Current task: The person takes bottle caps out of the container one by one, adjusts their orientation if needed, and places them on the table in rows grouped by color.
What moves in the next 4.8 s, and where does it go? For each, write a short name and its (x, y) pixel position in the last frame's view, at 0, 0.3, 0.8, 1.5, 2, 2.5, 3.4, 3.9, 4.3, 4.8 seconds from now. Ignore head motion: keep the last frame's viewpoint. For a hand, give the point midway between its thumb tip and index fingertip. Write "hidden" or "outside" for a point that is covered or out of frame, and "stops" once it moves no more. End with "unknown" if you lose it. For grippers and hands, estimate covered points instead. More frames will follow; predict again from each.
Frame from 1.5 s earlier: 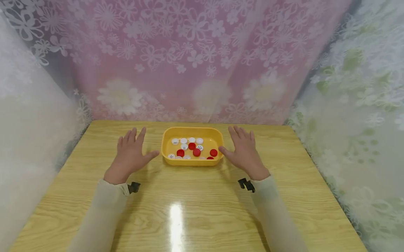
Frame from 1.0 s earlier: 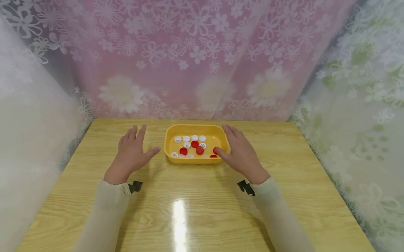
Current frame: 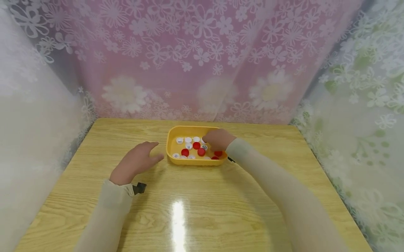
white bottle cap with blue print: (205, 147) (204, 147) (203, 143) (212, 140) (191, 160) (179, 180) (176, 184) stops
left hand: (165, 149) (164, 146) (169, 152) (174, 155) stops
right hand: (214, 147) (210, 149) (210, 144) (215, 141) (196, 159) (184, 180) (181, 186) (183, 186) (199, 153) (207, 136)

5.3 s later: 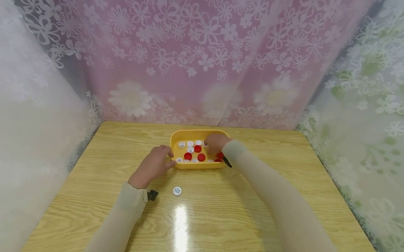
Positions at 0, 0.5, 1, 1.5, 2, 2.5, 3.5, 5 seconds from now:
white and green bottle cap: (206, 144) (209, 148) (210, 149) (209, 138) (203, 155) (189, 181) (191, 188) (190, 190)
right hand: (211, 149) (213, 148) (214, 151) (210, 139) (203, 155) (192, 181) (195, 189) (201, 137)

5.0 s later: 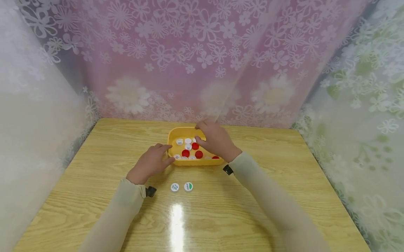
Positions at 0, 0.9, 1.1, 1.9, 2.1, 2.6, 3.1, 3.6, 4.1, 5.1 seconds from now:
white bottle cap with gray code: (177, 157) (177, 156) hidden hidden hidden (189, 137) (206, 162) (205, 180) (204, 184) (203, 186)
right hand: (199, 134) (182, 158) (182, 158) (188, 158) (188, 157) (192, 140) (210, 161) (209, 181) (209, 184) (207, 186)

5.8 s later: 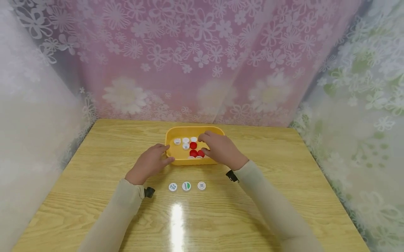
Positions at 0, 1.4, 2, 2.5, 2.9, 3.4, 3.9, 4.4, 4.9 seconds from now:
white bottle cap with small gray mark: (186, 146) (186, 149) (187, 151) (186, 152) (186, 155) (182, 152) (179, 152) (188, 144) (219, 180)
right hand: (204, 148) (190, 152) (191, 155) (189, 155) (190, 155) (190, 153) (181, 156) (187, 148) (221, 181)

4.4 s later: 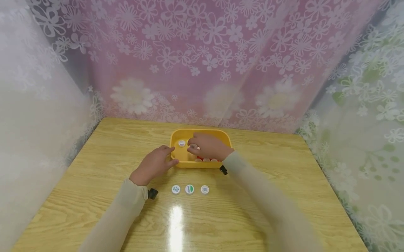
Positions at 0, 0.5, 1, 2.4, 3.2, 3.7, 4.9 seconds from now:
white bottle cap with small gray mark: (193, 146) (224, 185) (222, 190) stops
right hand: (193, 151) (225, 185) (225, 192) (223, 162) (208, 143) (201, 150) (204, 153)

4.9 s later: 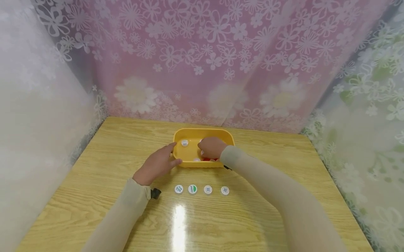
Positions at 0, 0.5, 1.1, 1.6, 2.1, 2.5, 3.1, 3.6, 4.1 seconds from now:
plain white bottle cap: hidden (202, 151) (226, 167) (238, 186) stops
right hand: (207, 153) (205, 153) (227, 168) (242, 188) (241, 188) (241, 188) (233, 145) (215, 136) (208, 146)

